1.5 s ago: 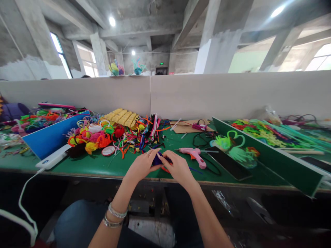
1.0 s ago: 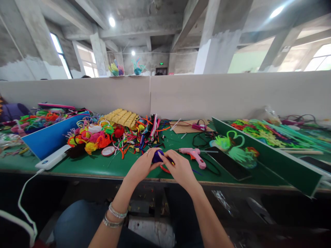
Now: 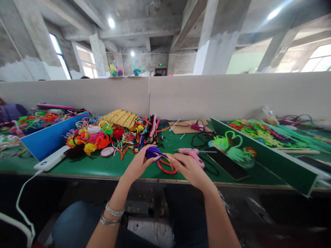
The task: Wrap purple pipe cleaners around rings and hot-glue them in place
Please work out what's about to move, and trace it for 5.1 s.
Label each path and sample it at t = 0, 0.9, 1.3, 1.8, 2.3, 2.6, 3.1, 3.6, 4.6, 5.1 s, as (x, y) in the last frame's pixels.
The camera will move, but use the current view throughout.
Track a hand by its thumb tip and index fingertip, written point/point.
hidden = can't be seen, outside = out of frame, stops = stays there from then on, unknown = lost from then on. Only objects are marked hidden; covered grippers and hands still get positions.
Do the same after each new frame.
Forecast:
purple pipe-cleaner-wrapped ring: (153, 153) (151, 152) (151, 151) (149, 151) (149, 150) (149, 150) (146, 150) stops
pink hot glue gun: (192, 154) (191, 153) (189, 141) (177, 143) (174, 143) (175, 143) (175, 144) (177, 143) stops
left hand: (156, 158)/(155, 147) (153, 153)/(152, 144) (153, 156)/(149, 143) (151, 155)/(147, 143) (151, 155)/(147, 143) (151, 155)/(148, 143) (150, 155)/(145, 142) (149, 153)/(144, 142) stops
right hand: (170, 158)/(172, 169) (188, 155)/(196, 155) (181, 150)/(192, 144) (173, 152)/(181, 147) (172, 152)/(180, 149) (175, 152)/(180, 150) (178, 153)/(181, 151) (178, 152)/(182, 150) stops

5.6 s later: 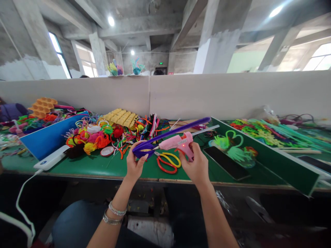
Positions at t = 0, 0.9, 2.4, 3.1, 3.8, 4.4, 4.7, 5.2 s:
purple pipe-cleaner-wrapped ring: (143, 149) (143, 149) (154, 158) (154, 156) (152, 153) (152, 154) stops
pink hot glue gun: (180, 142) (192, 150) (193, 152) stops
left hand: (145, 154)/(141, 143) (146, 152)/(140, 142) (159, 165)/(157, 151) (158, 163)/(158, 149) (155, 158)/(154, 147) (156, 158)/(156, 148) (154, 155)/(154, 147) (153, 154)/(154, 147)
right hand: (181, 150)/(185, 147) (190, 154)/(197, 153) (160, 156)/(163, 159) (162, 156)/(163, 163) (160, 157)/(166, 167) (160, 158)/(167, 167) stops

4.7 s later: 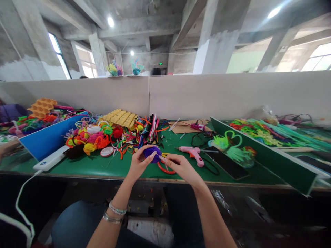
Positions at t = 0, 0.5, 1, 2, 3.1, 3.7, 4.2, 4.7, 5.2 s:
left hand: (154, 155)/(153, 147) (153, 154)/(153, 147) (150, 153)/(152, 147) (146, 151)/(150, 146) (149, 154)/(151, 149) (153, 160)/(153, 152) (156, 167)/(153, 150) (159, 167)/(157, 153) (157, 166)/(154, 152)
right hand: (162, 159)/(169, 168) (162, 159)/(169, 169) (161, 161)/(169, 172) (161, 162)/(167, 174) (160, 164)/(177, 175) (160, 165)/(175, 177) (161, 162)/(170, 167) (162, 163)/(163, 155) (162, 163)/(157, 158)

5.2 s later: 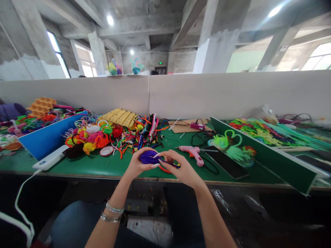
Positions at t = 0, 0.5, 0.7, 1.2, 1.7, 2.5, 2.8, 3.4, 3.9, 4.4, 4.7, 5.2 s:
left hand: (157, 166)/(154, 152) (157, 166)/(154, 152) (157, 166)/(154, 152) (156, 166)/(155, 154) (157, 166)/(156, 154) (157, 166)/(155, 154) (157, 165)/(155, 152) (157, 166)/(156, 154) (158, 166)/(157, 154) (158, 164)/(156, 151) (157, 161)/(155, 150) (161, 167)/(160, 155)
right hand: (162, 162)/(157, 157) (161, 163)/(156, 157) (161, 163)/(156, 157) (161, 164)/(156, 159) (161, 165)/(156, 159) (162, 164)/(157, 159) (162, 163)/(157, 155) (162, 165)/(155, 158) (162, 164)/(155, 159) (164, 161)/(162, 149) (166, 160)/(166, 151) (161, 160)/(162, 159)

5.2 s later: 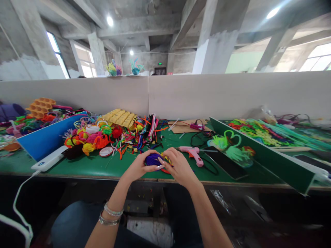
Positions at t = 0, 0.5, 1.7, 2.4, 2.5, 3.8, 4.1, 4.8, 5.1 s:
left hand: (160, 168)/(160, 156) (160, 171)/(161, 159) (157, 164)/(157, 155) (155, 161)/(154, 151) (154, 161)/(153, 151) (154, 165)/(153, 154) (156, 169)/(155, 156) (158, 169)/(155, 150) (158, 173)/(157, 160)
right hand: (161, 161)/(161, 159) (161, 160)/(162, 165) (171, 154)/(172, 155) (158, 158)/(164, 166) (159, 158)/(166, 165) (161, 166)/(167, 175) (161, 168)/(169, 175) (163, 161)/(168, 171) (162, 161)/(167, 171)

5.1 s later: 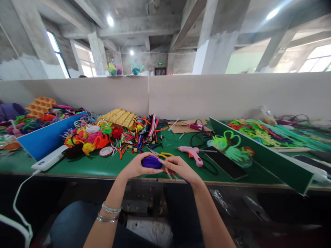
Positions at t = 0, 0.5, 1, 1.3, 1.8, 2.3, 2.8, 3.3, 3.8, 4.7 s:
purple pipe-cleaner-wrapped ring: (152, 163) (149, 156) (150, 155) (152, 156) (153, 160) (156, 157) (156, 157) (150, 150) (148, 148) (150, 158)
left hand: (158, 173)/(157, 160) (148, 147)/(154, 151) (158, 163)/(151, 148) (158, 163)/(156, 147) (159, 167)/(156, 153) (161, 165)/(158, 152) (160, 164)/(158, 149) (151, 152)/(148, 143) (139, 145)/(147, 141) (157, 163)/(155, 147)
right hand: (162, 161)/(167, 171) (170, 151)/(168, 160) (172, 156)/(168, 162) (172, 157)/(166, 156) (171, 156)/(169, 159) (166, 154)/(170, 163) (163, 156)/(166, 165) (188, 143)/(186, 146) (188, 154)/(198, 150) (189, 154)/(198, 150)

